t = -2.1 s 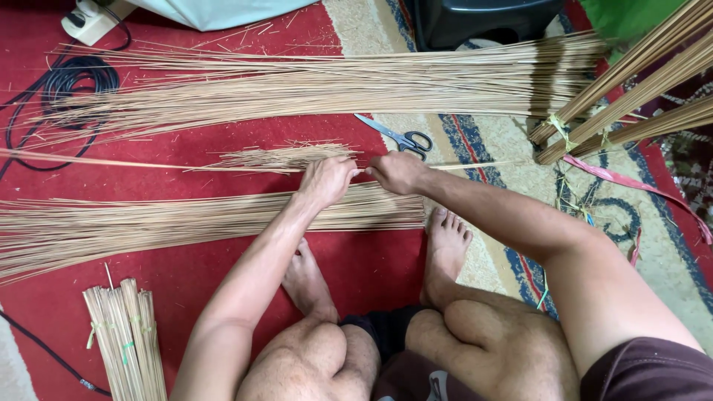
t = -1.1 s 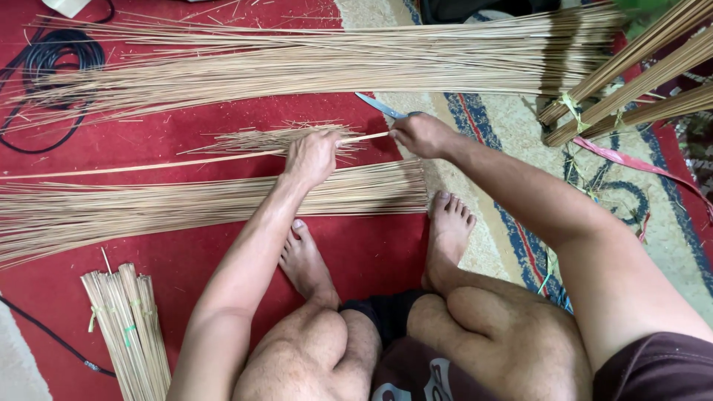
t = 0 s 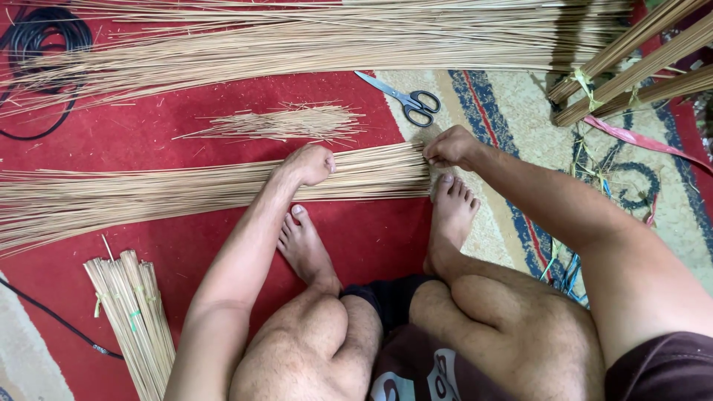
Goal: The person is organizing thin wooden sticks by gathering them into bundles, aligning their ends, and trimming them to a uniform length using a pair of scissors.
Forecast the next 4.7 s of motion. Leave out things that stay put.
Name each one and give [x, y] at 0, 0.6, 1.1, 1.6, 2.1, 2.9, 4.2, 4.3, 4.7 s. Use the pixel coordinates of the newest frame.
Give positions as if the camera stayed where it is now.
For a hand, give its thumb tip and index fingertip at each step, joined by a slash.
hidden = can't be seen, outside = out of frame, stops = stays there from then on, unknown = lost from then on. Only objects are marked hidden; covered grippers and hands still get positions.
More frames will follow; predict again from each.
left hand: [327, 169]/[331, 173] [328, 169]/[328, 171] [328, 167]/[327, 166] [332, 167]/[331, 158] [333, 166]/[331, 159] [333, 166]/[332, 158] [325, 87]/[324, 77] [326, 84]/[325, 75] [331, 70]/[331, 67]
right hand: [427, 155]/[427, 152] [428, 158]/[431, 155] [429, 154]/[431, 153] [431, 141]/[427, 144] [430, 144]/[428, 149] [437, 157]/[436, 166] [391, 54]/[395, 53] [388, 51]/[390, 45] [361, 33]/[365, 35]

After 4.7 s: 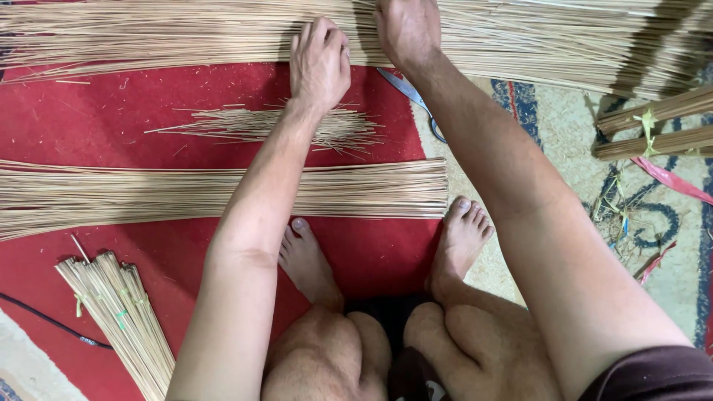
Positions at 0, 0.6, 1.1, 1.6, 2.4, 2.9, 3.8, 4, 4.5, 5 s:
thin wooden stick: hidden hidden [284, 73] [287, 104] [218, 104] [185, 147] [195, 174] [195, 173] [203, 170] [203, 174]
left hand: [339, 50]/[339, 47] [342, 56]/[343, 55] [351, 75]/[353, 61] [311, 111]/[310, 108] [295, 98]/[294, 97] [380, 135]/[376, 133] [362, 158]/[363, 160] [359, 160]/[361, 161] [355, 159]/[353, 159] [356, 178]/[356, 173]
right hand: [380, 11]/[385, 14] [400, 15]/[390, 9] [379, 58]/[376, 62] [453, 111]/[453, 107] [461, 101]/[468, 97] [393, 142]/[393, 138] [427, 160]/[428, 159] [431, 159]/[432, 158] [438, 157]/[439, 155] [439, 172]/[441, 167]

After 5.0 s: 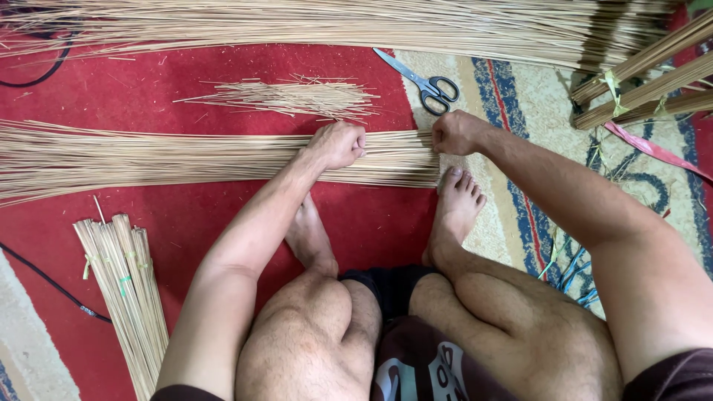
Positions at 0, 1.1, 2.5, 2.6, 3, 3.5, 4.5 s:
left hand: [358, 153]/[359, 149] [353, 147]/[354, 133] [351, 149]/[350, 141] [351, 148]/[350, 140] [367, 87]/[363, 80] [367, 49]/[367, 38] [361, 35]/[366, 17]
right hand: [437, 153]/[438, 149] [447, 128]/[434, 129] [434, 143]/[424, 139] [433, 141]/[421, 137] [429, 71]/[429, 69] [415, 48]/[418, 39] [418, 24]/[414, 23]

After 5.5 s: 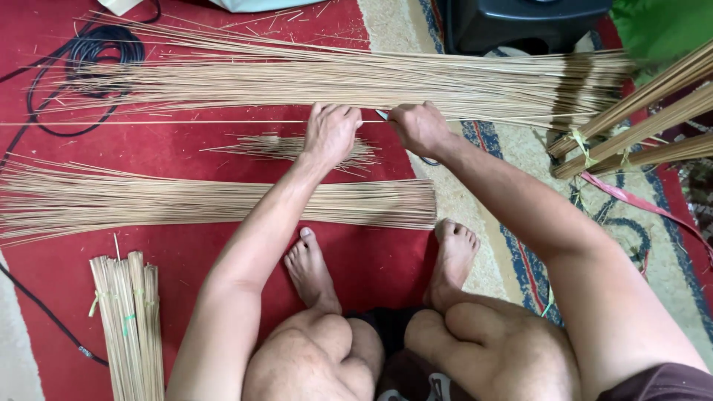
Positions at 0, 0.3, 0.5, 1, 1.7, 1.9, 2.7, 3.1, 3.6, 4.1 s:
thin wooden stick: [290, 121] [288, 141] [293, 161] [283, 152] [260, 152] [250, 164] [244, 165] [239, 173] [240, 172] [238, 178]
left hand: [354, 123]/[353, 122] [348, 144]/[346, 141] [376, 153]/[374, 152] [342, 153]/[338, 152] [350, 141]/[348, 141] [378, 146]/[374, 148] [368, 169]/[366, 171] [364, 173]/[363, 172] [359, 178]/[358, 176] [360, 183]/[357, 181]
right hand: [392, 125]/[393, 126] [408, 146]/[409, 146] [388, 153]/[390, 156] [443, 151]/[445, 151] [445, 134]/[444, 135] [424, 149]/[424, 151] [428, 171]/[428, 168] [429, 173]/[431, 171] [424, 179]/[426, 176] [428, 183]/[430, 181]

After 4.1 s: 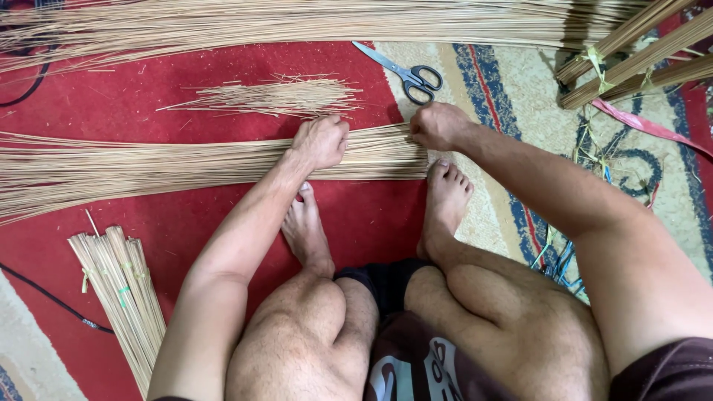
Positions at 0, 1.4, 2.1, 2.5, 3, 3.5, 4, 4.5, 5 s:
thin wooden stick: [206, 145] [212, 147] [239, 134] [234, 139] [233, 137] [180, 106] [184, 100] [193, 95] [209, 73]
left hand: [343, 143]/[340, 140] [352, 141]/[350, 140] [356, 98]/[354, 110] [355, 96]/[351, 111] [352, 99]/[357, 110] [365, 119]/[368, 123] [360, 126]/[361, 131] [357, 111]/[351, 120] [356, 106]/[345, 105]
right hand: [417, 139]/[420, 137] [422, 139]/[424, 135] [430, 68]/[441, 50] [434, 57]/[439, 47] [436, 59]/[441, 53] [390, 114]/[390, 118] [390, 128]/[396, 129] [416, 123]/[420, 125] [416, 124]/[420, 126]

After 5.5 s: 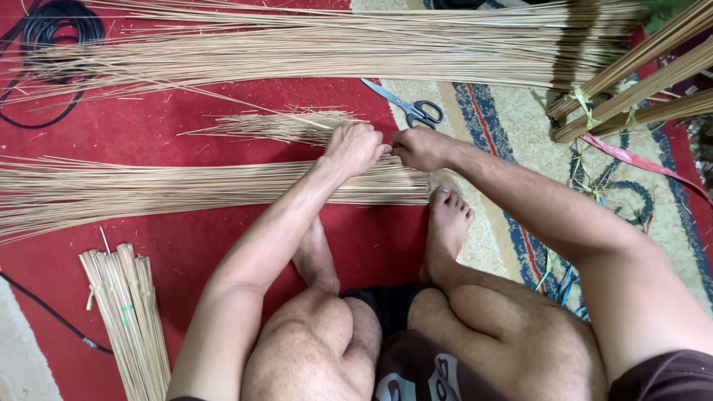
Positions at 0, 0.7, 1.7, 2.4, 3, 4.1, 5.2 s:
thin wooden stick: [228, 99] [270, 105] [327, 118] [384, 133] [367, 151] [338, 131] [333, 133]
black-handled scissors: [407, 107] [407, 107] [407, 107] [407, 107] [404, 109] [378, 111] [368, 133]
left hand: [382, 150]/[374, 150] [381, 144]/[372, 146] [359, 131]/[356, 136] [344, 99]/[317, 100] [324, 118]/[326, 107] [341, 134]/[348, 123] [346, 164]/[351, 151]
right hand: [397, 155]/[400, 160] [399, 153]/[399, 160] [434, 164]/[433, 173] [408, 151]/[399, 153] [415, 128]/[422, 126] [382, 129]/[412, 121] [373, 144]/[397, 134]

